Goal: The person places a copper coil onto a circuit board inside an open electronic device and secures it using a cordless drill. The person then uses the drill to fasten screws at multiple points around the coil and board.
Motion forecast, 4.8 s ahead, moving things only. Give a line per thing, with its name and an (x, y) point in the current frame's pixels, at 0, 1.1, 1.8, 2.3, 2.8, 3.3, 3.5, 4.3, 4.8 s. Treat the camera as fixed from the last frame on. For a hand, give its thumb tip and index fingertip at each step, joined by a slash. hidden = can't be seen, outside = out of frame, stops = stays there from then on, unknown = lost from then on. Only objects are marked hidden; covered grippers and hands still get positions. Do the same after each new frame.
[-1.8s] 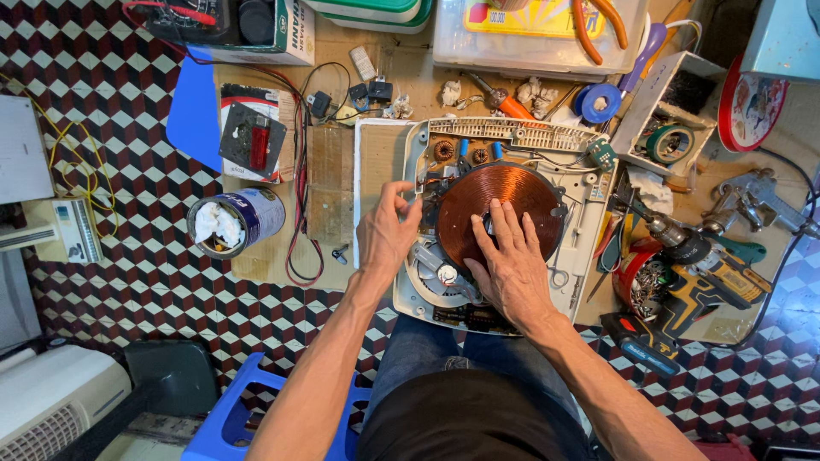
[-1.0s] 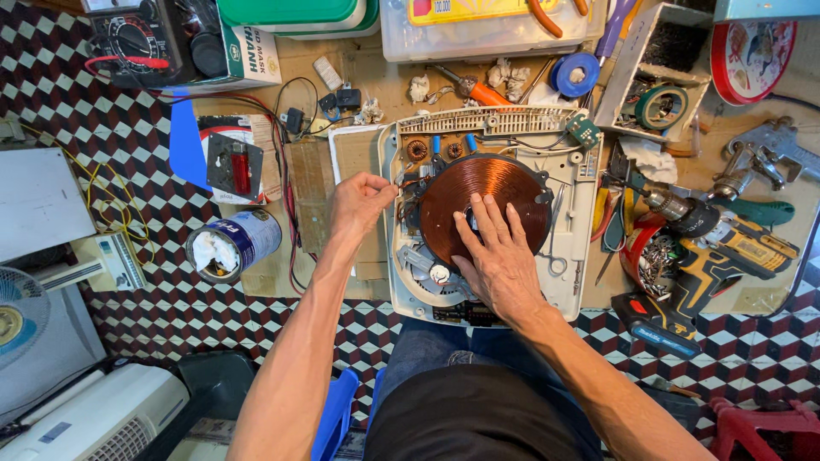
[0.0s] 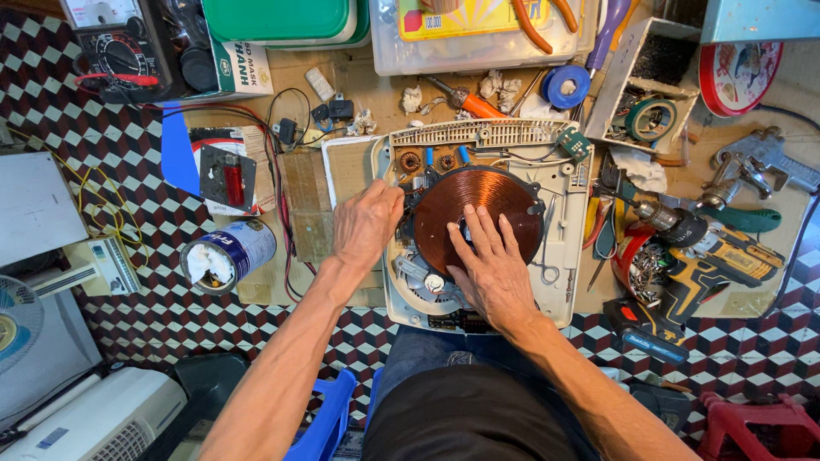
round copper induction coil: (477, 227) (478, 225) (477, 223) (477, 224) (479, 233) (494, 218) (483, 225) (492, 224) (497, 222)
left hand: (401, 201)/(398, 197) (407, 194)/(408, 187) (403, 196)/(414, 188) (399, 236)/(396, 219) (418, 227)/(418, 209) (404, 267)/(404, 253) (421, 252)/(417, 235) (419, 244)/(422, 231) (420, 231)/(431, 217)
right hand: (451, 270)/(452, 226) (451, 269)/(450, 224) (453, 267)/(452, 222) (453, 268)/(451, 224) (464, 267)/(473, 224) (548, 213)/(554, 209) (555, 207)/(556, 217) (556, 201)/(549, 185) (559, 199)/(554, 181)

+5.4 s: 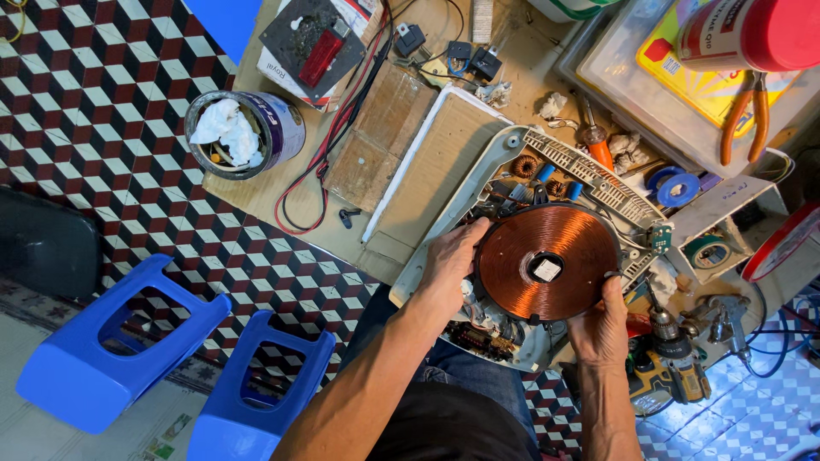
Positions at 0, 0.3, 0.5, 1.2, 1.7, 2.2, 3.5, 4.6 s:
round copper induction coil: (546, 266) (544, 265) (543, 264) (539, 260) (543, 262) (548, 261) (552, 249) (548, 257)
left hand: (483, 223)/(490, 226) (481, 222)/(489, 227) (481, 220)/(487, 226) (488, 251)/(477, 230) (489, 253)/(480, 230) (486, 249)/(482, 226) (498, 237)/(486, 223) (493, 244)/(483, 225)
right hand: (615, 281)/(603, 260) (614, 280)/(599, 258) (613, 280)/(598, 257) (603, 271)/(585, 264) (599, 277)/(594, 278) (605, 345)/(591, 336) (565, 335)/(558, 325) (558, 338)/(552, 327)

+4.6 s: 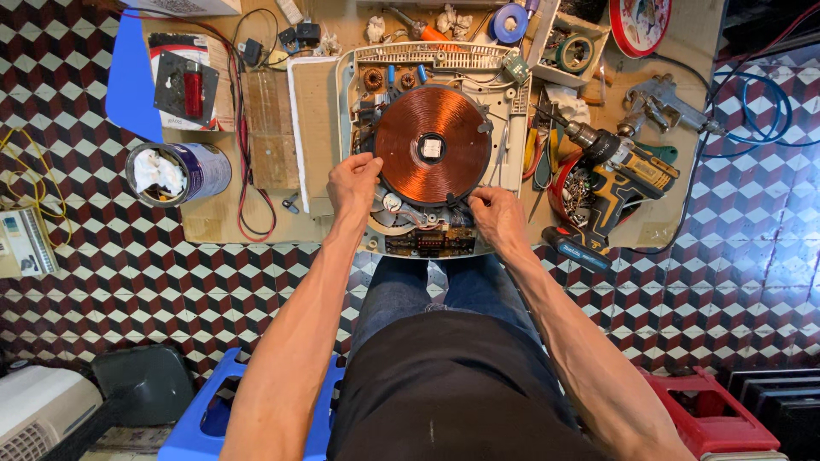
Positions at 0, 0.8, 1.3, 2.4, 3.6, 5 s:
round copper induction coil: (432, 146) (427, 150) (427, 144) (424, 163) (384, 164) (379, 157)
open white induction cooker base: (432, 154) (432, 154) (432, 154) (429, 171) (395, 163) (390, 154)
left hand: (380, 161)/(371, 156) (388, 193)/(388, 149) (376, 201)/(389, 149) (348, 78)/(340, 83) (292, 209)/(300, 216) (369, 22)/(364, 16)
right hand: (475, 197)/(473, 195) (456, 197)/(457, 157) (444, 193)/(454, 152) (522, 243)/(502, 233) (482, 87)/(493, 95) (519, 214)/(530, 208)

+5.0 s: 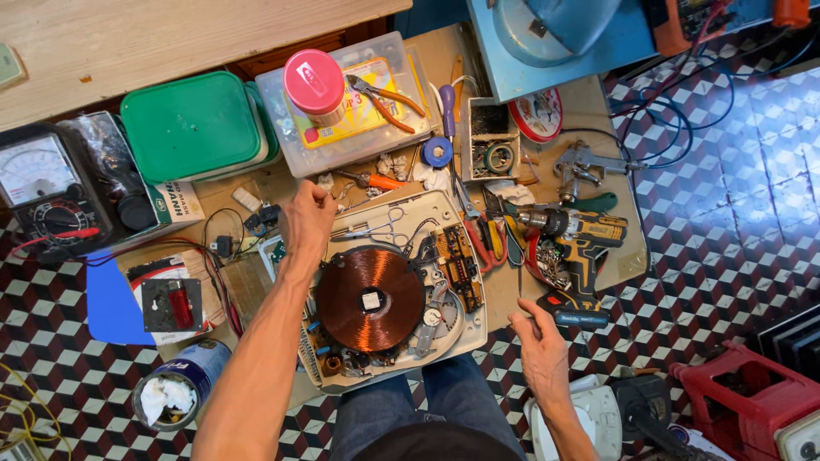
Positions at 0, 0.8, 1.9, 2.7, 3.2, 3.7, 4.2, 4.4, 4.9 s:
left hand: (328, 198)/(321, 194) (331, 232)/(345, 237) (348, 302)/(365, 291) (326, 208)/(329, 198) (329, 201)/(330, 195) (319, 205)/(320, 202) (404, 228)/(402, 226) (417, 230)/(421, 227) (456, 275)/(454, 255)
right hand: (517, 317)/(522, 304) (495, 357)/(504, 338) (438, 365)/(449, 346) (460, 383)/(473, 369) (458, 390)/(472, 380) (450, 373)/(462, 358) (475, 389)/(486, 372) (510, 374)/(518, 359) (568, 322)/(565, 302)

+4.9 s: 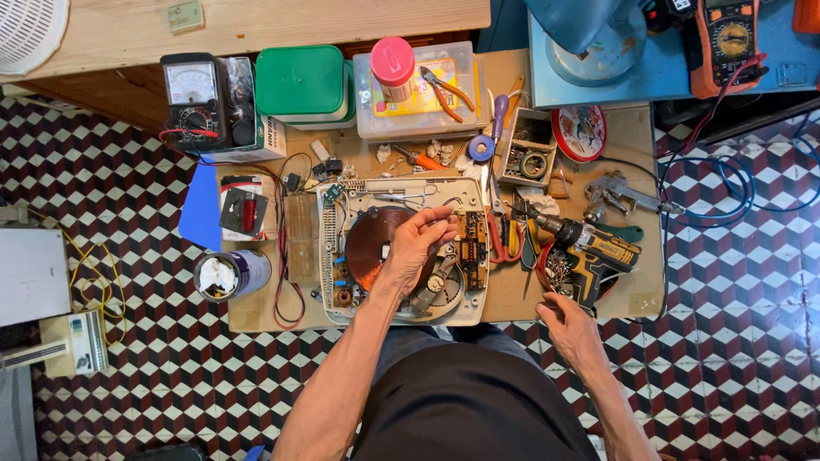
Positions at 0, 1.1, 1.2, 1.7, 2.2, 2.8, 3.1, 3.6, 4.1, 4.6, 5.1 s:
left hand: (443, 222)/(449, 210) (365, 151)/(369, 147) (362, 153)/(370, 143) (353, 144)/(351, 145) (388, 183)/(393, 181) (345, 199)/(355, 201) (326, 199)/(337, 204) (329, 191)/(338, 199) (364, 179)/(374, 181) (422, 90)/(426, 98) (429, 95)/(427, 90)
right hand: (540, 307)/(547, 293) (557, 289)/(564, 287) (557, 289)/(564, 287) (544, 267)/(551, 267) (524, 253)/(531, 250) (526, 275)/(530, 267) (515, 268)/(519, 264) (498, 258)/(505, 254) (508, 258)/(514, 254) (544, 286)/(551, 282) (563, 289)/(567, 286)

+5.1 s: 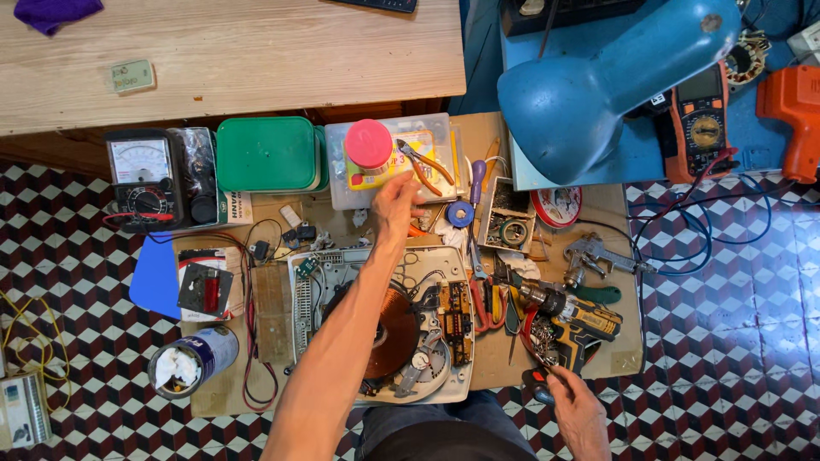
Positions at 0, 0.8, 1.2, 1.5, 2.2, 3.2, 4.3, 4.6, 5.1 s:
yellow and black cordless drill: (579, 320) (579, 320) (579, 320) (579, 320) (577, 333) (617, 424) outside outside outside
small metal screw: hidden hidden hidden hidden hidden (477, 348) (332, 413) (309, 408) (325, 418)
left hand: (415, 181)/(413, 172) (376, 306)/(373, 292) (419, 275)/(421, 263) (425, 268)/(426, 258) (425, 259)/(427, 255) (451, 353)/(457, 348) (331, 397)/(340, 397) (310, 388)/(321, 387) (331, 396)/(343, 405)
right hand: (553, 381)/(556, 374) (567, 368)/(588, 357) (566, 363)/(585, 355) (566, 361)/(586, 353) (547, 355)/(567, 356) (594, 460)/(589, 439) outside outside outside

